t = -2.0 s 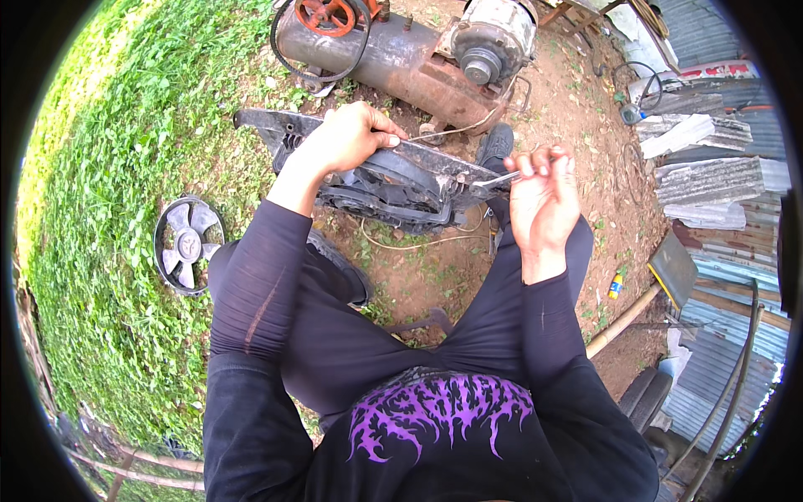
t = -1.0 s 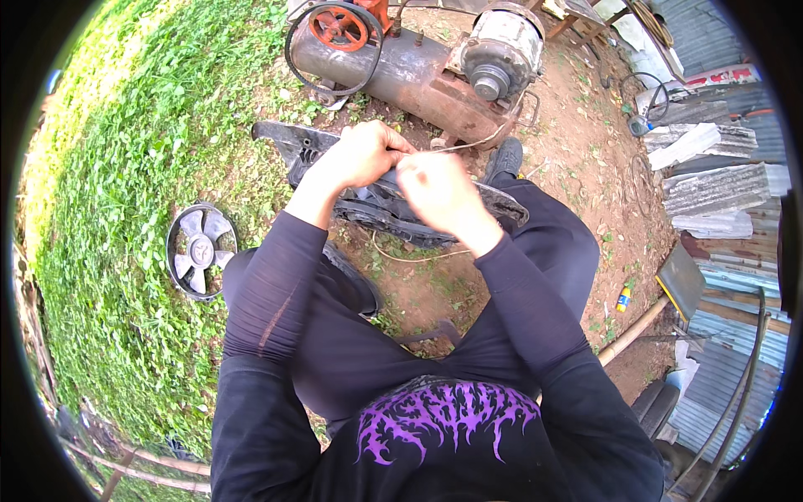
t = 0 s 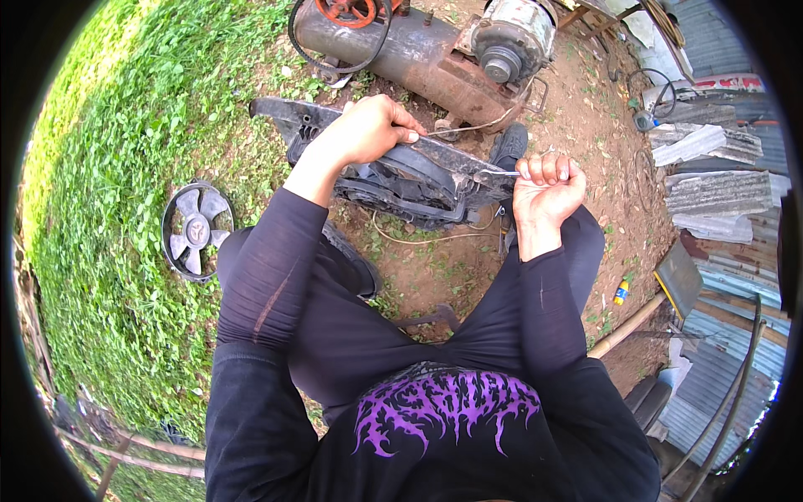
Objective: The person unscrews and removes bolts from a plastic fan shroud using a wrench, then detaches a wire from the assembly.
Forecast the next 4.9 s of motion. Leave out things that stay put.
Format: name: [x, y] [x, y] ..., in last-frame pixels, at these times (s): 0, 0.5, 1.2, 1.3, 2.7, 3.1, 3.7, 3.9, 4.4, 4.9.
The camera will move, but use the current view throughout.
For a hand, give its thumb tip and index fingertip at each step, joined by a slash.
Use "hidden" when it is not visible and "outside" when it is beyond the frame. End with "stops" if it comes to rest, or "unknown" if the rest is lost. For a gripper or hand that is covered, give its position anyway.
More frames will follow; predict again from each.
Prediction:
small metal wrench: [509, 174] [502, 170] [500, 189] [510, 176] [507, 165] [500, 170] [487, 166] [479, 177] [462, 200] [509, 177]
right hand: [569, 159]/[563, 178] [553, 141]/[546, 163] [560, 165]/[553, 190] [571, 154]/[563, 177] [563, 129]/[559, 154] [553, 147]/[549, 172] [517, 132]/[519, 156] [452, 131]/[449, 148] [395, 241]/[410, 238] [569, 156]/[561, 178]

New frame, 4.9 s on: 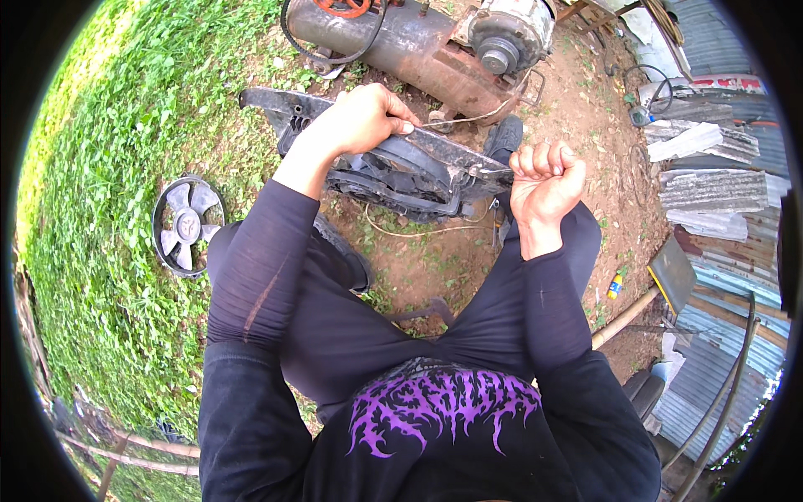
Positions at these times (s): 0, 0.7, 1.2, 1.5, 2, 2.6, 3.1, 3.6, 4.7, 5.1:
small metal wrench: [506, 171] [496, 170] [498, 173] [491, 160] [505, 168] [507, 169] [510, 169] [496, 169] [496, 164] [490, 154]
small metal bolt: [473, 171] hidden hidden hidden [473, 170] [474, 171] [474, 171] hidden [470, 155] [465, 143]
left hand: [405, 126]/[411, 121] [405, 127]/[411, 121] [406, 126]/[412, 120] [406, 128]/[412, 121] [407, 129]/[414, 121] [402, 130]/[407, 123] [406, 130]/[413, 123] [407, 130]/[414, 122] [409, 117]/[411, 108] [400, 109]/[399, 102]
right hand: [567, 150]/[559, 172] [554, 151]/[547, 174] [554, 167]/[546, 189] [537, 122]/[536, 145] [559, 151]/[553, 171] [362, 254]/[375, 253] [567, 149]/[561, 168] [550, 146]/[544, 167] [474, 160]/[485, 173] [468, 146]/[480, 155]

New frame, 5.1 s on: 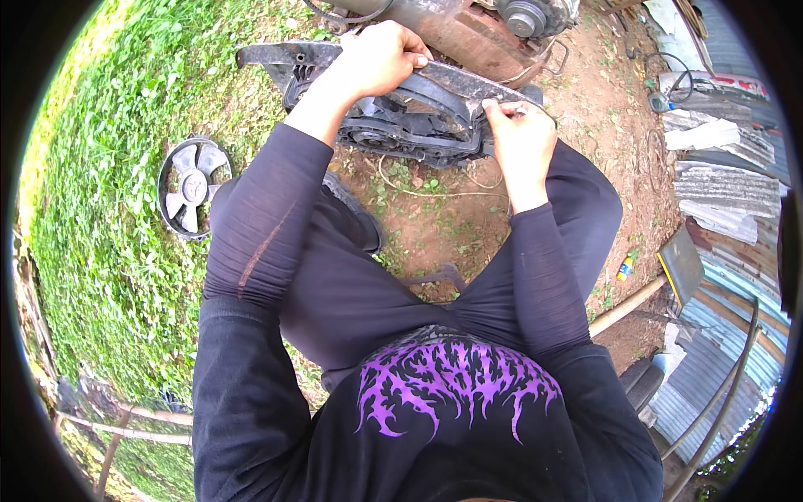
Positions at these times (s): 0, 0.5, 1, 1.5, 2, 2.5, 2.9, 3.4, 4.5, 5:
black plastic fan shroud: [395, 107] [395, 106] [397, 112] [397, 112] [394, 112] [403, 122] [408, 119] [409, 116] [392, 103] [399, 126]
small metal wrench: [514, 113] [523, 122] [496, 176] [493, 180] [493, 187] [488, 194] [494, 201] [519, 135] [547, 123] [488, 101]
small metal bolt: [487, 103] [491, 109] [498, 105] [493, 108] [496, 117] [491, 128] [489, 125] [486, 119] hidden [461, 133]
left hand: [423, 61]/[421, 55] [429, 62]/[428, 58] [429, 67]/[428, 61] [429, 68]/[429, 64] [423, 74]/[422, 67] [502, 107]/[481, 106] [505, 104]/[485, 102] [503, 108]/[480, 108] [471, 112]/[478, 90] [473, 142]/[453, 141]
right hand: [492, 103]/[503, 114] [498, 105]/[500, 117] [495, 107]/[505, 121] [498, 108]/[493, 120] [505, 115]/[496, 125] [493, 128]/[491, 134] [492, 126]/[492, 139] [487, 115]/[492, 116] [500, 103]/[495, 110] [478, 127]/[468, 119]

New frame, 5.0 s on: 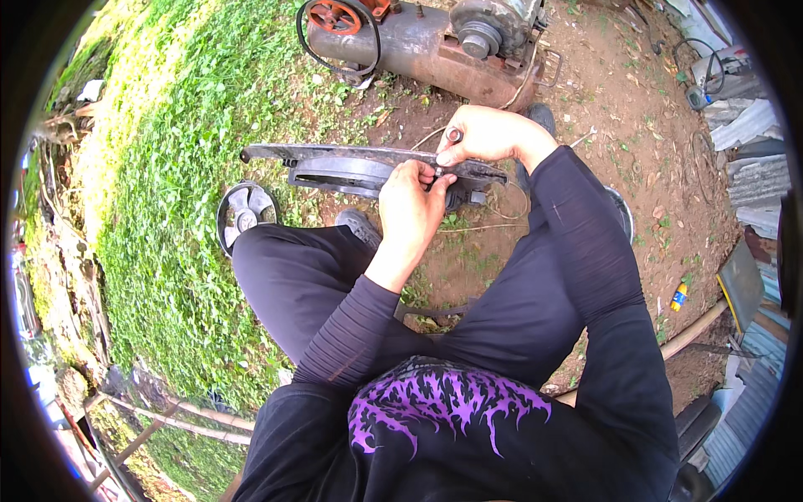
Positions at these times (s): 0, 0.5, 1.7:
black plastic fan shroud: [374, 173] [378, 155] [378, 161]
small metal bolt: [439, 171] hidden [446, 152]
left hand: [448, 178]/[428, 179] [447, 150]/[437, 159] [436, 155]/[435, 124]
right hand: [447, 163]/[443, 156] [465, 149]/[456, 137] [462, 152]/[461, 133]

